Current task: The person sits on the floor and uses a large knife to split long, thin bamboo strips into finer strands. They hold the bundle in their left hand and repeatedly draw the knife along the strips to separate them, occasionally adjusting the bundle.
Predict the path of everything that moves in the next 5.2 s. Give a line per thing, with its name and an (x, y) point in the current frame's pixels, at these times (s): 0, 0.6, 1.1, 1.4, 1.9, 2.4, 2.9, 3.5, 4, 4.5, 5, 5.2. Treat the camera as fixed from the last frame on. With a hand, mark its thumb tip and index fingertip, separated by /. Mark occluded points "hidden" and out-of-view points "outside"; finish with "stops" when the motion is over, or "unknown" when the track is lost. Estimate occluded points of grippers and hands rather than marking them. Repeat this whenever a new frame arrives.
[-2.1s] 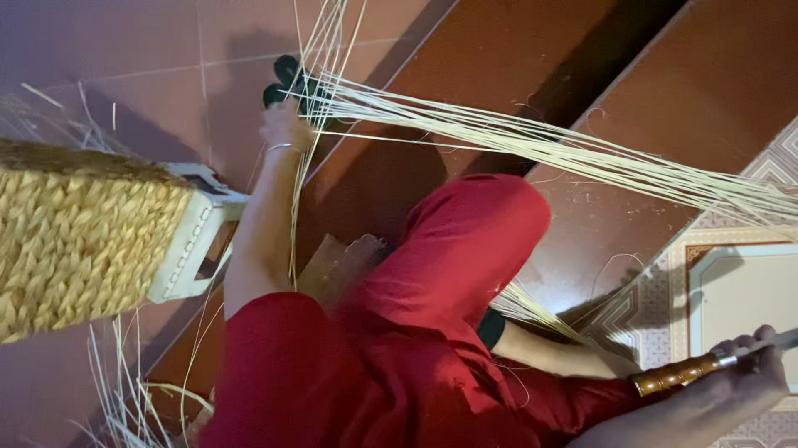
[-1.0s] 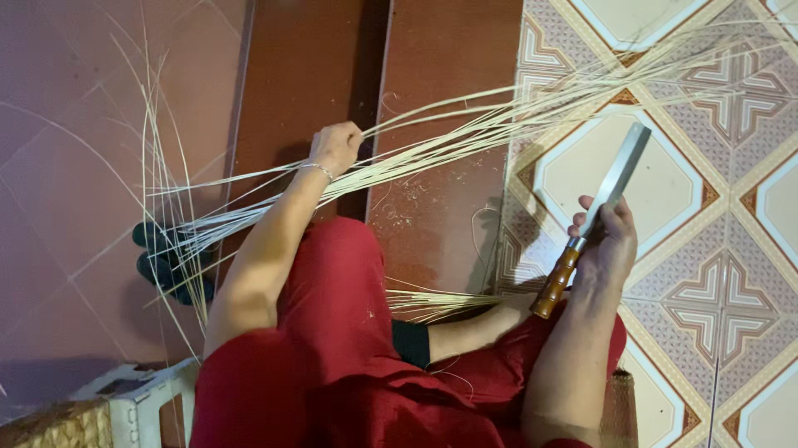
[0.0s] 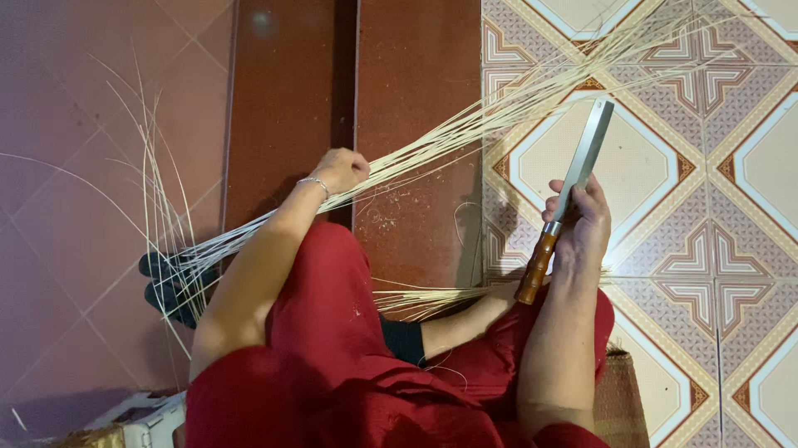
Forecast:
large knife with wooden handle: (566, 199) (569, 202) (572, 207) (574, 203) (524, 203) (511, 205) (492, 213) (518, 194) (529, 189) (532, 192) stops
thin bamboo strip: (380, 162) (405, 141) (394, 112) (391, 138) (391, 166) (412, 204) (401, 199) (378, 158) (401, 95) stops
long thin bamboo strip: hidden hidden hidden hidden hidden hidden hidden hidden hidden (362, 164) (352, 131) (343, 143)
left hand: (366, 174)/(367, 173) (376, 163)/(374, 165) (346, 141)/(349, 138) (355, 153)/(354, 151) (370, 167)/(371, 163) (368, 204)/(376, 199) (367, 200)/(373, 200) (332, 167)/(331, 165) (345, 168)/(340, 171) (359, 175)/(351, 171) (346, 137)/(346, 136) (334, 146)/(341, 143)
right hand: (579, 189)/(577, 168) (584, 190)/(584, 168) (591, 192)/(588, 173) (592, 191)/(587, 172) (531, 186)/(520, 166) (516, 192)/(510, 153) (492, 201)/(472, 173) (529, 178)/(517, 155) (542, 175)/(532, 154) (546, 177)/(536, 159) (548, 179)/(540, 160) (550, 180)/(543, 160)

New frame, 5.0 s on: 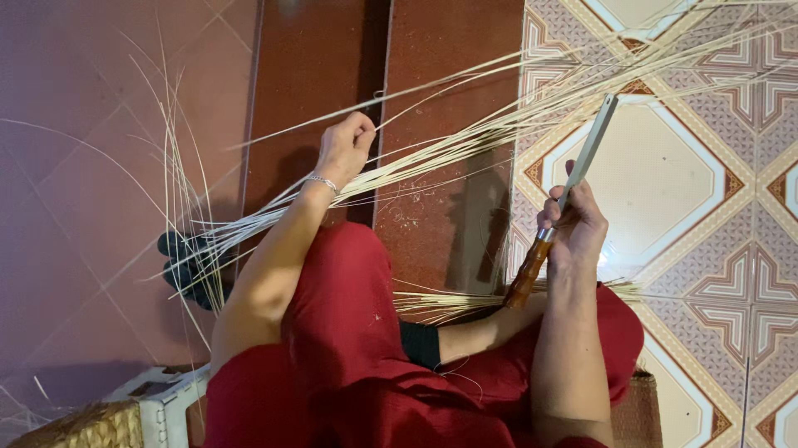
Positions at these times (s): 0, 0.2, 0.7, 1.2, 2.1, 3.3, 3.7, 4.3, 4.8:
large knife with wooden handle: (562, 200) (564, 202) (571, 206) (576, 209) (581, 209) (574, 212) (572, 213) (569, 209) (503, 179)
long thin bamboo strip: (378, 128) (368, 140) (355, 141) (304, 119) (216, 36) (251, 134) (230, 70) (369, 115) (416, 150)
left hand: (371, 134)/(371, 133) (358, 143)/(365, 140) (346, 136)/(348, 136) (292, 119)/(297, 124) (227, 64)/(229, 61) (236, 142)/(238, 144) (221, 77)/(227, 84) (358, 125)/(360, 119) (405, 153)/(407, 155)
right hand: (578, 187)/(570, 165) (580, 187)/(574, 166) (590, 193)/(585, 169) (597, 195)/(592, 172) (603, 194)/(600, 173) (592, 195)/(587, 174) (589, 199)/(586, 176) (578, 198)/(573, 166) (509, 178)/(503, 117)

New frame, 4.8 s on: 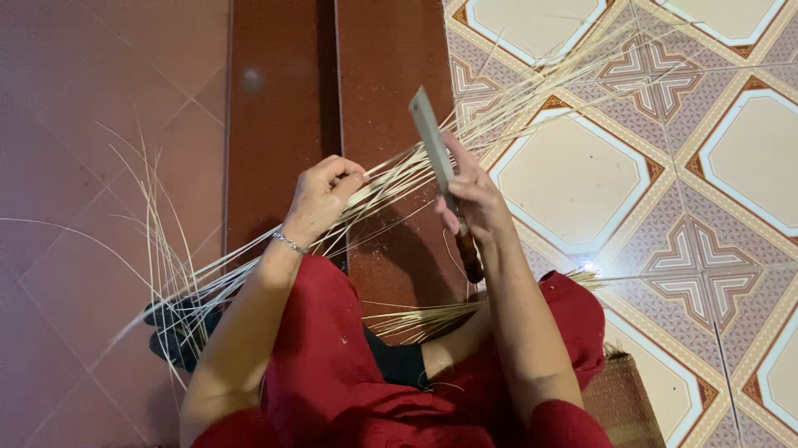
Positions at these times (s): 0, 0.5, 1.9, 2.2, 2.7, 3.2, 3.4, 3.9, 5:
large knife with wooden handle: (448, 187) (447, 191) (511, 199) (592, 183) (459, 219) (520, 201) (508, 203) (462, 214) (469, 210)
long thin bamboo strip: (369, 172) (358, 168) (399, 190) (371, 203) (430, 192) (412, 201) (423, 196) (433, 197) (406, 200)
left hand: (360, 176)/(362, 178) (348, 174)/(349, 174) (383, 198)/(386, 196) (359, 203)/(363, 204) (427, 199)/(424, 195) (400, 207)/(407, 209) (415, 202)/(418, 199) (426, 202)/(425, 201) (398, 202)/(397, 201)
right hand: (450, 184)/(440, 134) (446, 177)/(444, 142) (519, 186)/(522, 158) (601, 171)/(613, 144) (460, 209)/(459, 189) (522, 183)/(527, 172) (508, 182)/(503, 175) (462, 202)/(462, 193) (473, 195)/(477, 188)

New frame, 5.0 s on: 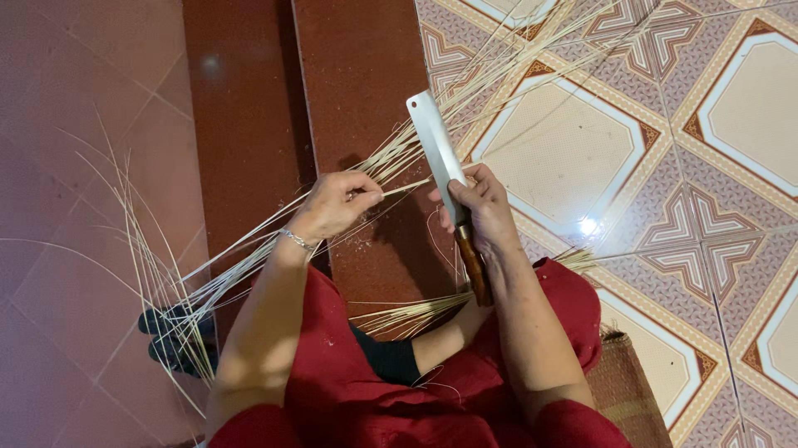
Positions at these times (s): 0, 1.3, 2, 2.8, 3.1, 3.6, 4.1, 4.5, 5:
large knife with wooden handle: (451, 197) (425, 204) (451, 192) (453, 191) (449, 193) (460, 188) (448, 191) (460, 187) (440, 194)
long thin bamboo strip: (387, 193) (397, 193) (345, 198) (380, 192) (369, 195) (376, 198) (391, 196) (365, 198) (403, 197)
left hand: (378, 196)/(377, 195) (390, 199)/(392, 199) (339, 199)/(336, 199) (373, 200)/(370, 198) (359, 201)/(355, 201) (364, 205)/(369, 199) (383, 204)/(385, 206) (357, 202)/(358, 205) (396, 202)/(397, 203)
right hand: (454, 182)/(458, 174) (425, 190)/(429, 184) (452, 175)/(455, 172) (452, 176)/(455, 173) (451, 177)/(454, 174) (464, 173)/(467, 170) (450, 178)/(453, 175) (463, 173)/(467, 171) (442, 183)/(448, 179)

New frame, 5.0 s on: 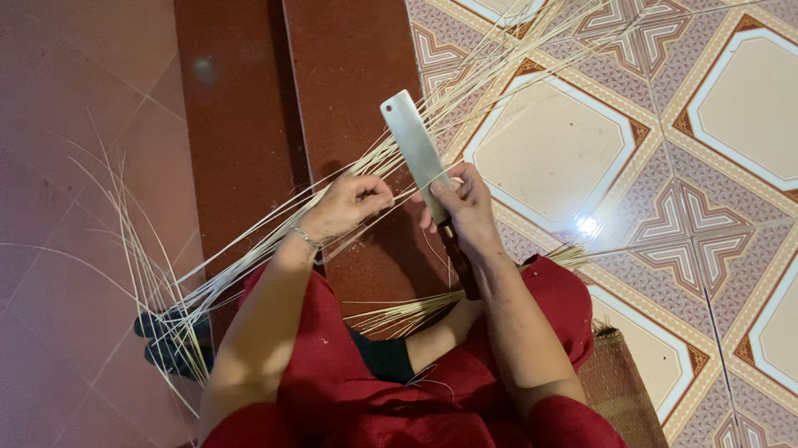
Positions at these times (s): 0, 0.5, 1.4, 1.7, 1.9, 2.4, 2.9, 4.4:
large knife with wooden handle: (434, 193) (461, 184) (451, 186) (470, 179) (473, 178) (428, 193) (450, 187) (427, 200)
long thin bamboo strip: (397, 197) (359, 202) (388, 192) (370, 192) (357, 195) (414, 189) (397, 190) (401, 191)
left hand: (390, 201)/(391, 203) (348, 204)/(351, 208) (380, 199)/(381, 202) (360, 199)/(360, 202) (349, 199)/(348, 200) (406, 198)/(408, 193) (388, 194)/(389, 198) (394, 188)/(391, 186)
right hand: (436, 182)/(441, 177) (464, 170)/(471, 166) (454, 172)/(460, 169) (473, 165)/(481, 157) (474, 165)/(482, 154) (428, 183)/(435, 169) (452, 174)/(457, 160) (426, 188)/(430, 172)

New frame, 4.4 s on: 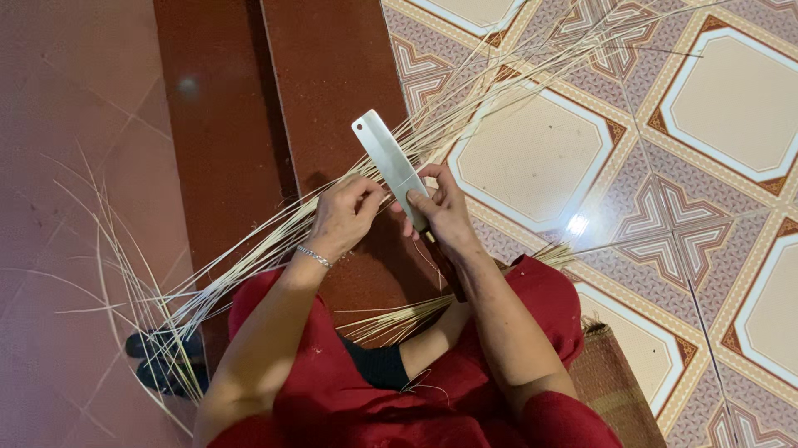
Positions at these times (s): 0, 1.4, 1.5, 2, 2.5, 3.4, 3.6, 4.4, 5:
large knife with wooden handle: (413, 203) (452, 184) (452, 184) (459, 183) (498, 174) (425, 199) (442, 192) (417, 203) (473, 179)
long thin bamboo strip: (387, 195) (377, 195) (375, 195) (365, 197) (359, 191) (399, 191) (388, 191) (386, 195) (365, 185)
left hand: (380, 192)/(377, 192) (367, 199)/(372, 210) (366, 200)/(369, 209) (354, 204)/(360, 212) (348, 192)/(357, 188) (393, 196)/(394, 193) (380, 195)/(381, 194) (377, 196)/(378, 195) (365, 189)/(365, 192)
right hand: (411, 192)/(415, 176) (452, 169)/(459, 152) (453, 171)/(459, 152) (460, 171)/(464, 146) (501, 159)/(496, 128) (425, 189)/(421, 169) (441, 178)/(439, 153) (413, 194)/(410, 170) (472, 152)/(465, 149)

